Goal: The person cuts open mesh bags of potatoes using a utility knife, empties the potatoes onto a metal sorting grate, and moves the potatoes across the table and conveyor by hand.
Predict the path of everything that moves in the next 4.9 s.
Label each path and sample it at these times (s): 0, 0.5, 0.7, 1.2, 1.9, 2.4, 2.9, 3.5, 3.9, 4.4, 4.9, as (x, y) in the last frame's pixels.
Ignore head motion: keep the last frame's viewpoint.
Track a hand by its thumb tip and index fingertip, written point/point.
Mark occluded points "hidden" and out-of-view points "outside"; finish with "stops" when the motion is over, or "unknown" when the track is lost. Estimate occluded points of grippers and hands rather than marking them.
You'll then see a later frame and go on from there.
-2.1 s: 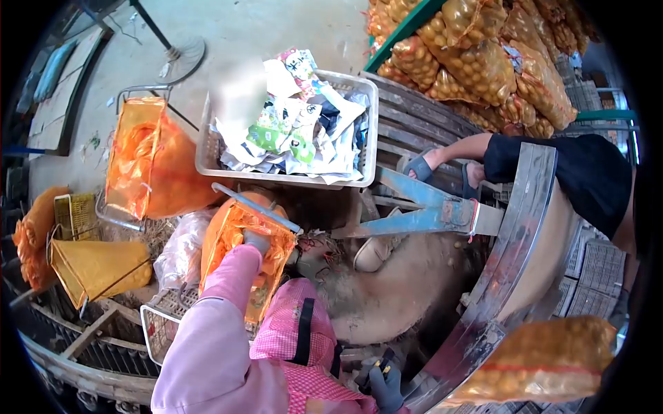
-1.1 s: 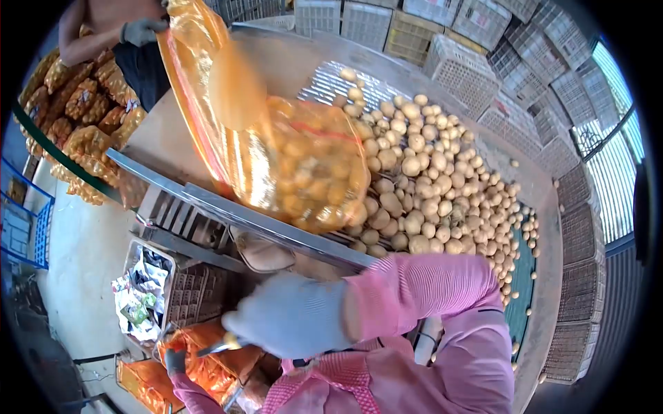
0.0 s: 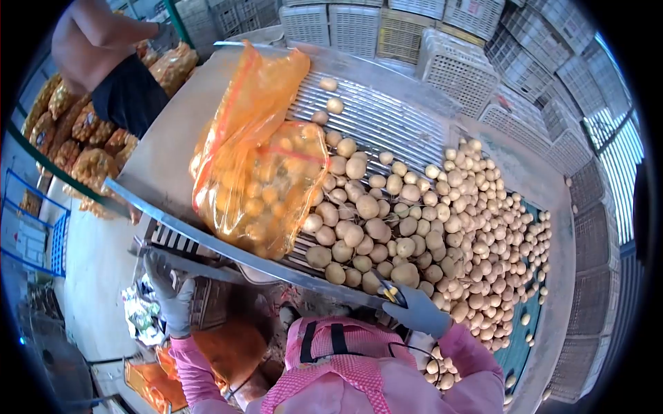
yellow and black utility knife: (392, 293) (367, 323) (374, 324) (217, 243) (437, 274) (470, 262) (328, 328) (247, 346) (257, 338) (257, 335) (277, 324)
orange mesh bag: (257, 166) (270, 160) (272, 163) (271, 207) (431, 189) (425, 151) (264, 279) (220, 364) (236, 352) (242, 358) (227, 360)
left hand: (193, 280)/(149, 254) (240, 151)/(229, 132) (244, 140)/(245, 132) (214, 279)/(210, 274) (380, 189)/(364, 138) (344, 138)/(320, 102) (258, 320)/(258, 308) (218, 382)/(217, 379) (226, 348)/(229, 351) (235, 352)/(234, 348) (226, 350)/(221, 346)
right hand: (386, 307)/(385, 293) (355, 331)/(359, 319) (350, 333)/(369, 310) (213, 270)/(216, 221) (490, 262)/(474, 237) (498, 233)/(512, 209) (259, 327)/(243, 303) (247, 358)/(249, 351) (253, 347)/(259, 342) (249, 344)/(256, 338) (276, 341)/(276, 323)

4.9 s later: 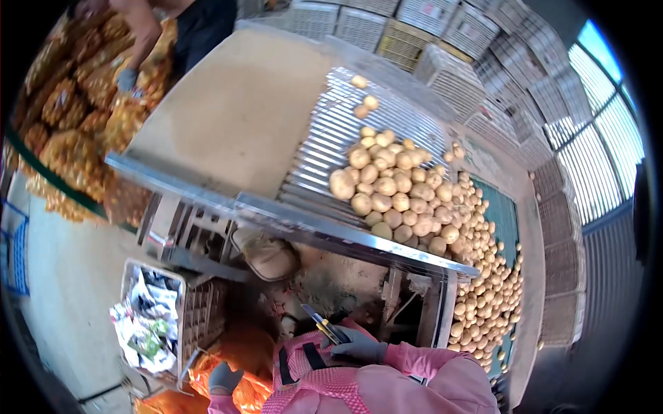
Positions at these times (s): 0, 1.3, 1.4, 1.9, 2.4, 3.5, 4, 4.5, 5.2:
yellow and black utility knife: (326, 329) (480, 248) (479, 246) (481, 205) (434, 147) (431, 154) (434, 164) (427, 166) (433, 157)
pile of potatoes: (396, 191) (422, 210) (425, 212) (447, 222) (447, 222) hidden hidden hidden hidden
left hand: (241, 371)/(230, 365) (459, 243)/(458, 225) (466, 240)/(467, 229) (444, 209)/(443, 198) (464, 196)/(461, 187) (429, 151)/(427, 146) (429, 149)/(424, 148) (433, 147)/(426, 147) (435, 134)/(433, 138)
right hand: (331, 350)/(322, 329) (472, 249)/(472, 243) (471, 248)/(470, 242) (478, 209)/(472, 204) (435, 157)/(431, 150) (431, 152)/(428, 152) (436, 162)/(430, 164) (424, 154)/(422, 159) (435, 157)/(433, 162)

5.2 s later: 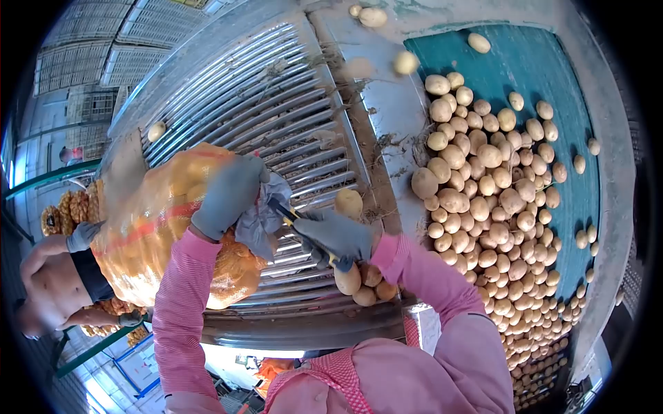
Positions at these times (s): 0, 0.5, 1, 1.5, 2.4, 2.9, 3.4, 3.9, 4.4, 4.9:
yellow and black utility knife: (295, 223) (284, 210) (320, 122) (342, 86) (275, 341) (204, 327) (201, 339) (245, 338) (292, 353) (244, 299)
orange mesh bag: (176, 228) (172, 221) (172, 218) (168, 202) stops
crumpled grey paper: (264, 215) (264, 215) (264, 215) (325, 82) (214, 304) (221, 330) (235, 300) stops
left hand: (260, 163)/(263, 178) (257, 155)/(261, 167) (161, 126)/(176, 125) (145, 228)/(143, 197) (228, 359)/(206, 327) (214, 350)/(215, 345) (235, 327)/(235, 328) (197, 384)/(198, 379) (214, 370)/(207, 363) (176, 350)/(169, 337)
right hand: (294, 229)/(297, 241) (303, 214)/(298, 203) (328, 135)/(332, 121) (331, 110)/(344, 86) (252, 326)/(239, 305) (206, 331)/(200, 317) (198, 337)/(196, 324) (239, 341)/(243, 326) (279, 350)/(287, 337) (236, 303)/(239, 287)

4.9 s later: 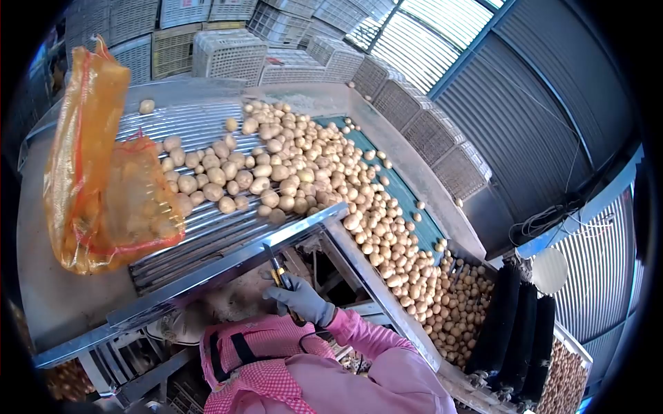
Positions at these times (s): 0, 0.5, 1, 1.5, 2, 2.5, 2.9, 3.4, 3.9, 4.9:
yellow and black utility knife: (281, 279) (246, 253) (319, 200) (326, 174) (335, 141) (391, 111) (326, 243) (246, 387) (243, 370) (219, 394)
orange mesh bag: (104, 186) (104, 186) (113, 174) (222, 180) (286, 119) (318, 53) (193, 207) outside outside outside
thin white string: hidden hidden hidden hidden hidden hidden hidden hidden (264, 406) outside
left hand: (199, 413)/(189, 360) (73, 249)/(40, 180) (117, 185)/(104, 178) (303, 207)/(293, 191) (293, 151)/(269, 115) (204, 82)/(184, 61) (216, 241)/(164, 235) outside outside outside
right hand: (270, 292)/(264, 277) (239, 269)/(232, 258) (313, 215)/(307, 210) (262, 210)/(232, 182) (356, 114)/(342, 100) (416, 82)/(415, 69) (223, 213)/(206, 200) (260, 396)/(249, 396) (255, 381)/(249, 376) (225, 405)/(220, 402)

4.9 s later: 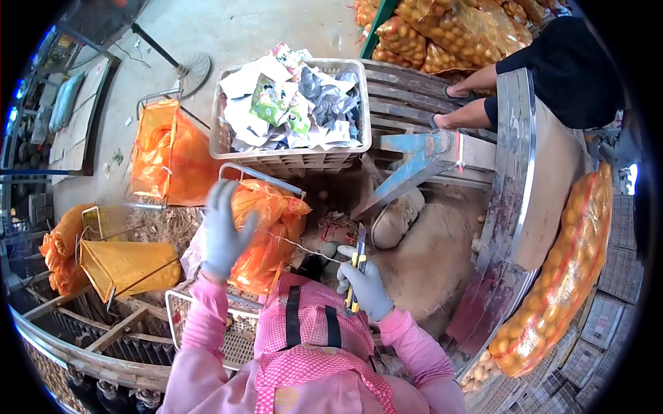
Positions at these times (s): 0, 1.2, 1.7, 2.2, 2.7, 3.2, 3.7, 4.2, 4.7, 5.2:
yellow and black utility knife: (357, 269) (428, 305) (478, 328) (435, 367) (466, 408) outside (489, 396) (484, 374) (484, 371) (499, 367)
orange mesh bag: (559, 274) (559, 274) (559, 274) (559, 274) (559, 274) (559, 274) (559, 274) (559, 274) (535, 271) (532, 268)
thin white string: (306, 248) (339, 280) hidden hidden hidden hidden hidden hidden hidden hidden
pile of potatoes: hidden hidden hidden (457, 368) (457, 368) (457, 368) (454, 391) (452, 409) hidden hidden
left hand: (258, 220)/(241, 189) (278, 240)/(269, 243) (279, 257)/(276, 257) (278, 257)/(272, 245) (419, 342)/(429, 326) (476, 375)/(485, 358) (441, 409)/(451, 397) (481, 381)/(479, 373) (486, 356)/(486, 352) (481, 362)/(482, 357)
right hand: (343, 266)/(341, 252) (411, 299)/(416, 284) (477, 330)/(477, 319) (433, 372)/(438, 359) (462, 410)/(463, 403) outside (492, 396)/(496, 388) (491, 369)/(487, 372) (490, 368)/(490, 365) (500, 368)/(506, 360)

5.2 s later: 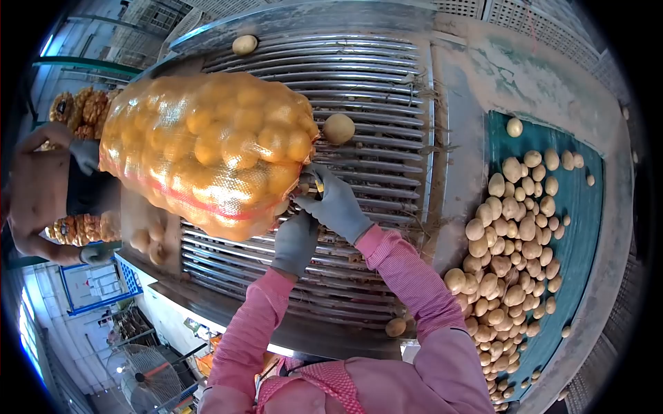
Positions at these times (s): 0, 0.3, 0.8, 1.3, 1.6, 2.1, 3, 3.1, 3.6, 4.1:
yellow and black utility knife: (317, 184) (318, 183) (360, 191) (327, 181) (349, 188) (382, 222) (316, 261) (323, 268) (213, 295) (193, 297)
orange mesh bag: (209, 150) (211, 148) (217, 143) (215, 144) (220, 144) (230, 134) (257, 83) stops
red tie string: (292, 197) (299, 191) (310, 178) (311, 162) (316, 175) (303, 191) hidden hidden hidden hidden
left hand: (317, 222)/(310, 219) (318, 219)/(313, 220) (316, 208)/(311, 208) (318, 199)/(313, 208) (317, 205)/(311, 213) (300, 231)/(297, 242) (242, 282)/(235, 251) (204, 301)/(199, 268) (227, 307)/(229, 297) (200, 310)/(198, 307)
right hand: (298, 199)/(303, 167) (304, 190)/(312, 160) (351, 192)/(353, 180) (316, 182)/(322, 188) (335, 186)/(342, 198) (367, 225)/(377, 241) (302, 273)/(316, 266) (312, 282)/(326, 280) (201, 276)/(204, 284) (194, 302)/(200, 304)

